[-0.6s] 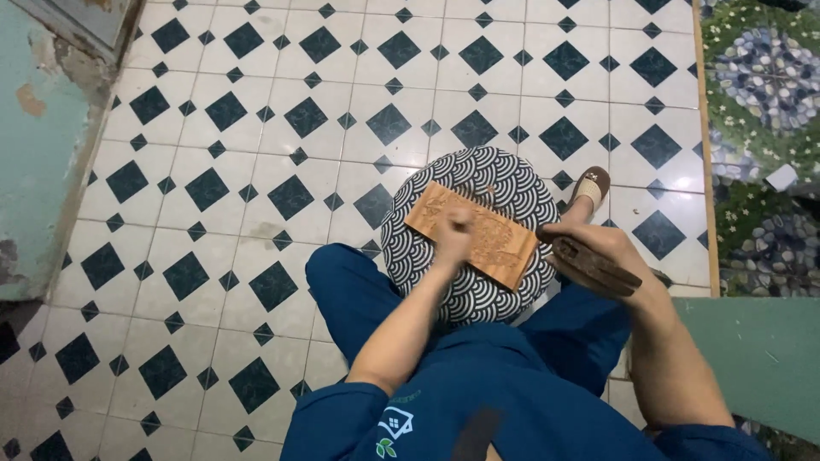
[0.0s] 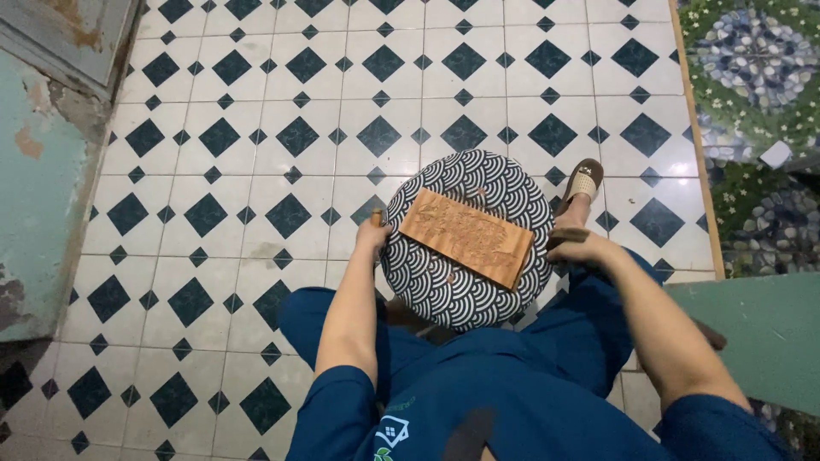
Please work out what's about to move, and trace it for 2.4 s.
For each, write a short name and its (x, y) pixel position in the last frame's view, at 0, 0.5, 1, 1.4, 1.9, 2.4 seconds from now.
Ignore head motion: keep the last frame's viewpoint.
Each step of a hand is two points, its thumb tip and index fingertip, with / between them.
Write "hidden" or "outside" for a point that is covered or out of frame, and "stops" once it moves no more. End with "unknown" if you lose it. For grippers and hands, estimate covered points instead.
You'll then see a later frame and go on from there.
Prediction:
wood-handled carving chisel: (377, 220) (385, 251) (375, 262) (501, 237) (486, 231) (479, 233)
dark wooden mallet stick: (573, 237) (565, 216) (617, 235) (579, 252) (540, 240) (530, 241)
left hand: (395, 229)/(384, 224) (402, 257)/(382, 248) (388, 254)/(372, 251) (516, 234)/(513, 226) (509, 227)/(502, 218) (498, 235)/(496, 218)
right hand: (544, 261)/(552, 264) (544, 236)/(545, 240) (538, 214)/(547, 209) (546, 252)/(532, 225) (505, 250)/(511, 222) (491, 251)/(494, 223)

